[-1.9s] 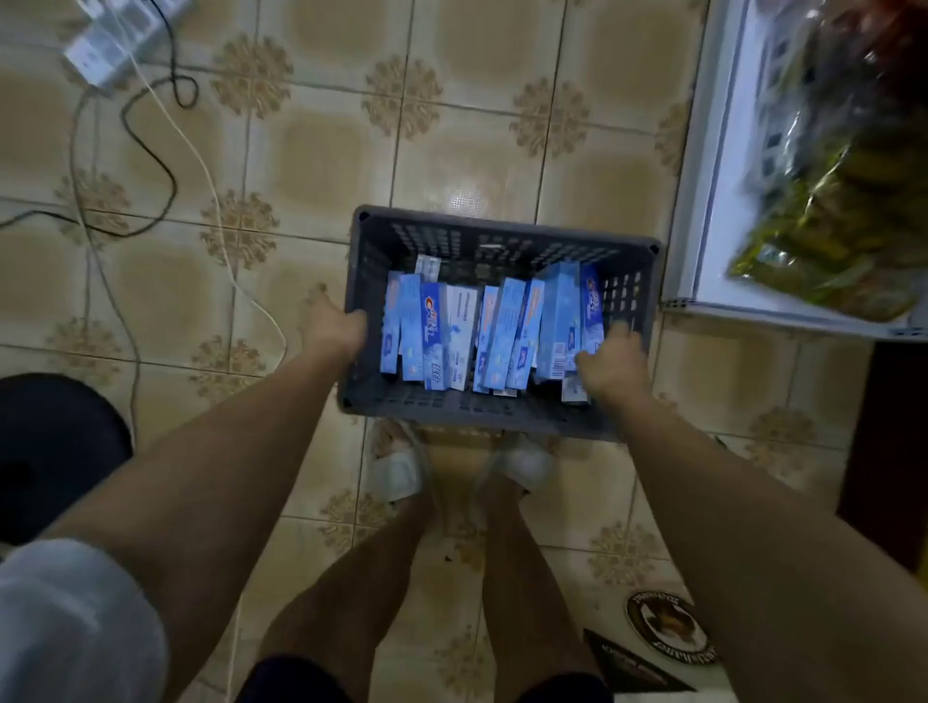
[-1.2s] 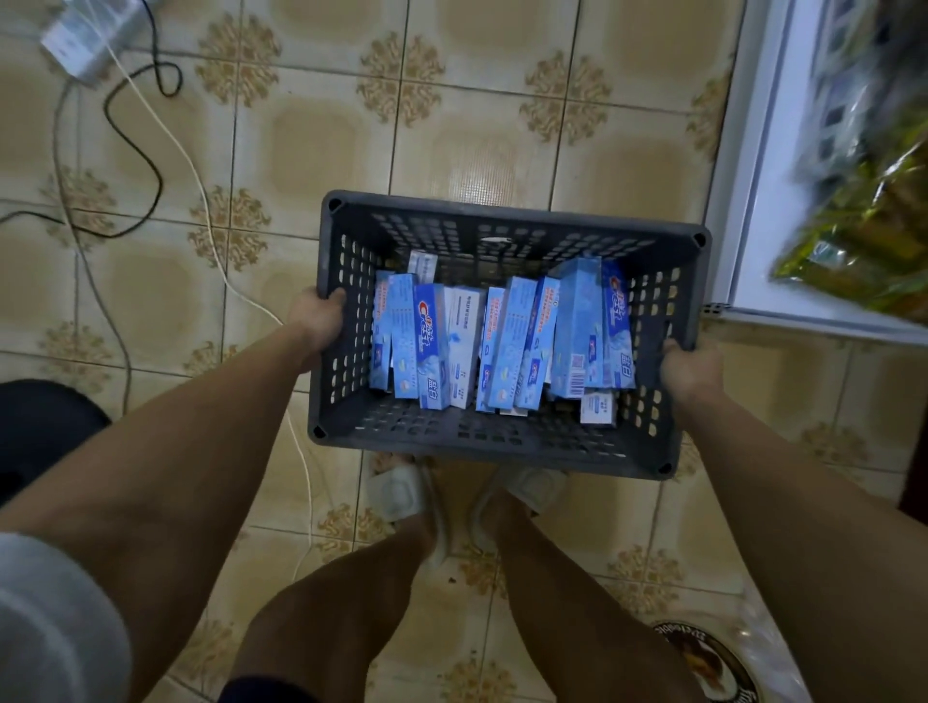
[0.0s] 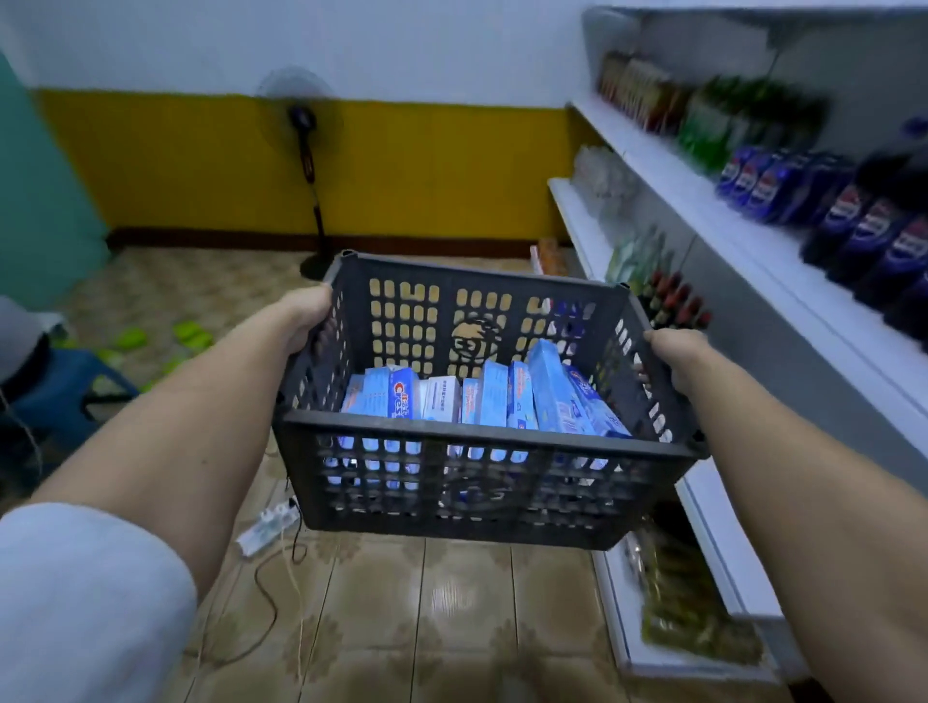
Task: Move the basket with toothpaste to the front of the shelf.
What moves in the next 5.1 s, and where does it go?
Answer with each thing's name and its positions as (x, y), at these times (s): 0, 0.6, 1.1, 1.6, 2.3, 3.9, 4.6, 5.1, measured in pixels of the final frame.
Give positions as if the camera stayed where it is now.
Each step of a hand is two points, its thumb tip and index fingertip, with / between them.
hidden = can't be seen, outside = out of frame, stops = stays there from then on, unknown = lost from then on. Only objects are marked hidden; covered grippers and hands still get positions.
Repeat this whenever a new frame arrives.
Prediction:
dark gray plastic basket: (483, 406) (480, 285) (453, 231) (457, 202) (456, 175) (512, 203) (505, 247) (509, 260)
left hand: (334, 278)/(337, 314) (362, 167)/(369, 198) (361, 135)/(365, 155) (385, 116)/(388, 131) (401, 107)/(404, 120) (518, 154)/(511, 168) unknown
right hand: (645, 336)/(637, 345) (598, 205)/(590, 214) (546, 175)/(540, 181) (531, 150)/(533, 157) (512, 138)/(521, 147) (533, 192)/(525, 201) (518, 234)/(516, 236) unknown

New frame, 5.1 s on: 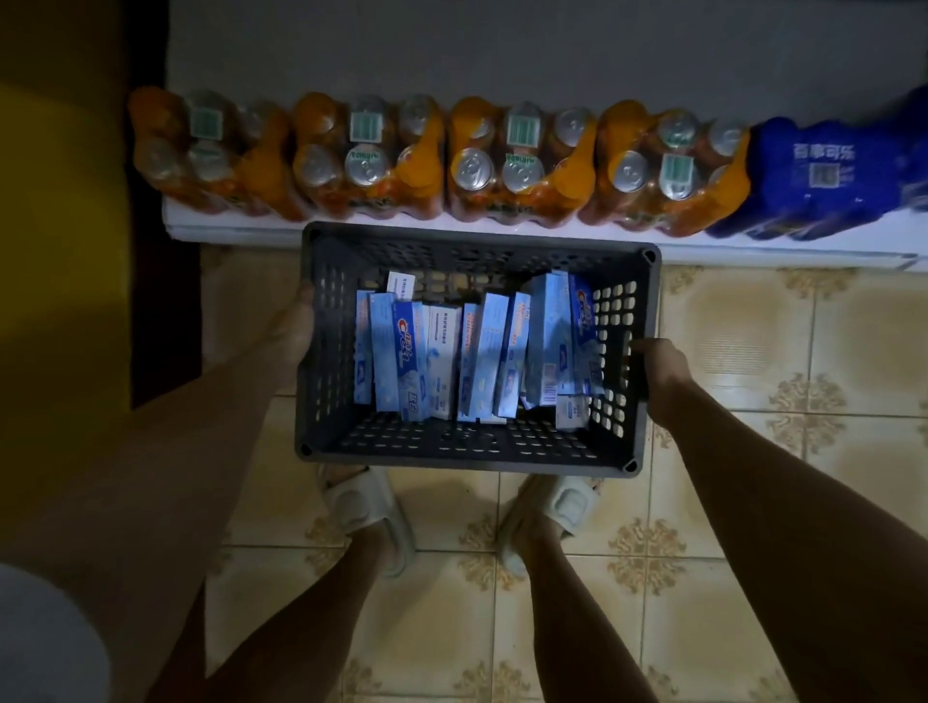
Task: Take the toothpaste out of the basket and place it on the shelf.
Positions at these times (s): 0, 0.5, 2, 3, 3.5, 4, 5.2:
dark gray plastic basket: (493, 389) (472, 358) stops

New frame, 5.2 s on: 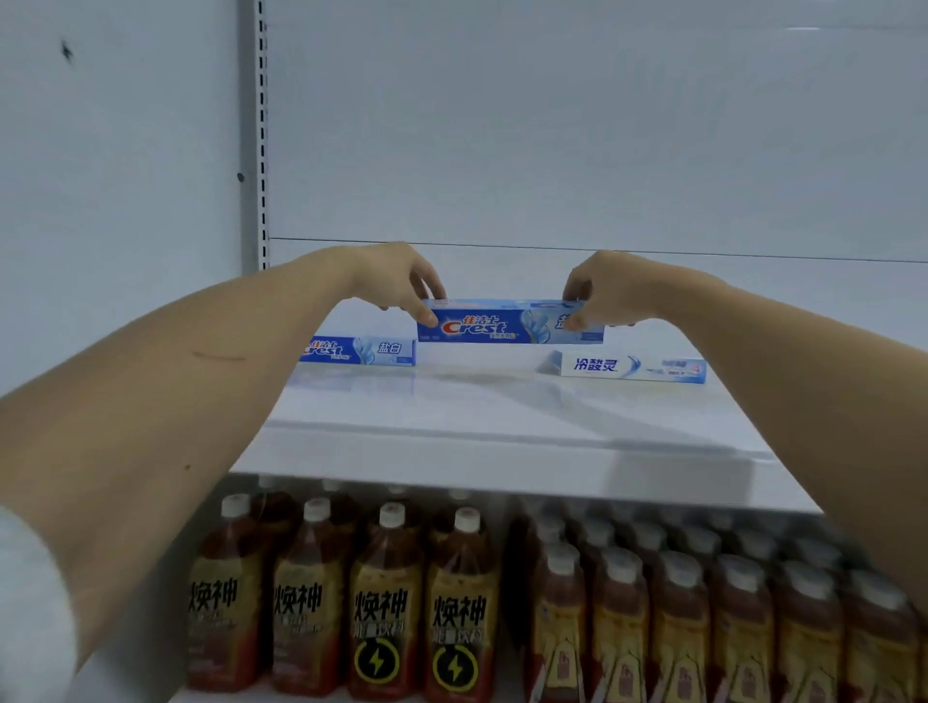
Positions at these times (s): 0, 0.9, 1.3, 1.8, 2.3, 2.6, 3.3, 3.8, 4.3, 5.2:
blue Crest toothpaste box: (509, 322) (482, 355) (490, 355) stops
left hand: (438, 322)/(443, 304) (427, 348)/(436, 338) (449, 326)/(443, 317) (458, 259)/(443, 286) (433, 204)/(445, 265) (346, 358)/(410, 371) outside outside outside outside
right hand: (567, 323)/(570, 312) (541, 355)/(540, 343) (542, 335)/(549, 332) (558, 262)/(570, 289) (689, 220)/(616, 270) (718, 381)/(621, 386) outside outside outside outside

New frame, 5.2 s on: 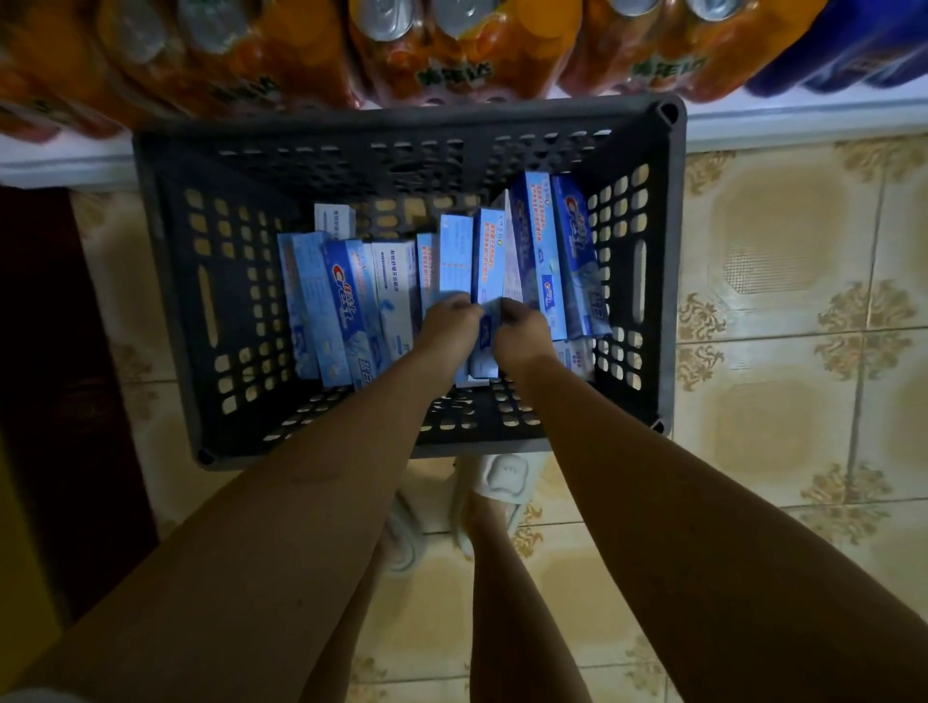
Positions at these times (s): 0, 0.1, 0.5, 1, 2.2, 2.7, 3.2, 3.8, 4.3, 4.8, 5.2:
blue Crest toothpaste box: (489, 290) (486, 290) (477, 285) (463, 270) hidden hidden hidden hidden hidden hidden hidden
left hand: (473, 317)/(487, 315) (470, 321)/(486, 315) (496, 303)/(481, 301) (473, 271)/(466, 270) unknown
right hand: (508, 335)/(488, 315) (507, 334)/(491, 312) (507, 365)/(498, 311) (572, 320)/(541, 276) unknown

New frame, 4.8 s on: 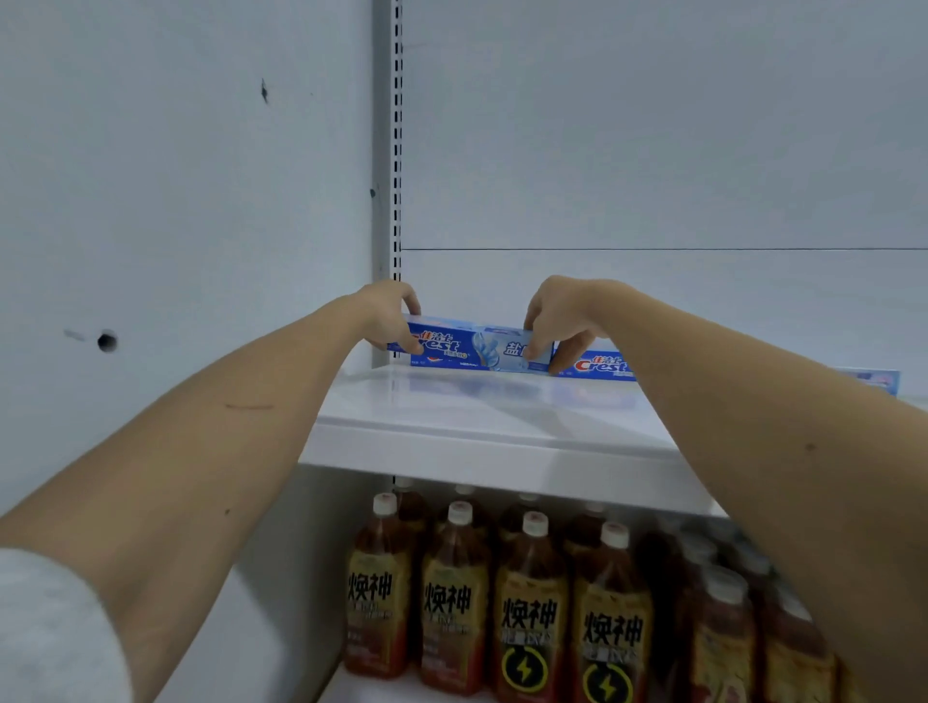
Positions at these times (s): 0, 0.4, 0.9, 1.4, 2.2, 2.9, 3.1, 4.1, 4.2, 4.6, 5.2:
left hand: (421, 350)/(414, 319) (427, 361)/(431, 339) (427, 337)/(426, 311) (481, 254)/(456, 274) (561, 383)/(550, 386) outside outside outside outside outside outside
right hand: (531, 361)/(532, 341) (521, 365)/(525, 349) (517, 340)/(527, 334) (558, 279)/(572, 303) outside/(811, 409) outside outside outside outside outside outside

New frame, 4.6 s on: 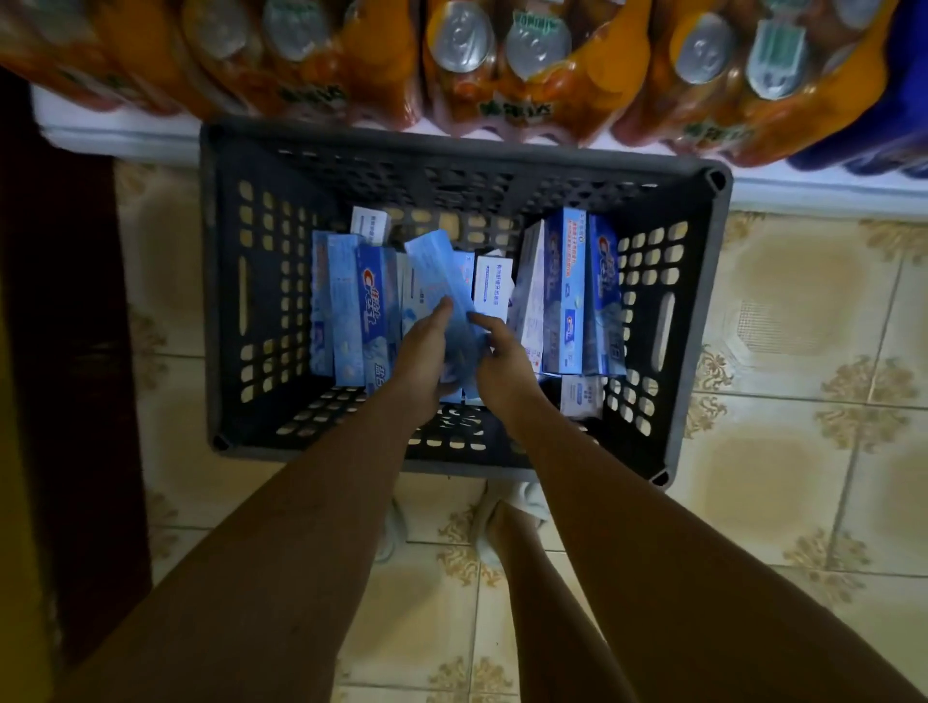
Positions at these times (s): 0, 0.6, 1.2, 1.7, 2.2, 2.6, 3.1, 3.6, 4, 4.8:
blue Crest toothpaste box: (448, 307) (450, 307) (439, 326) hidden hidden hidden hidden hidden hidden hidden
left hand: (450, 300)/(451, 316) (454, 310)/(472, 313) (325, 252)/(375, 255) unknown
right hand: (476, 363)/(465, 323) (508, 337)/(494, 332) (541, 417)/(533, 339) unknown

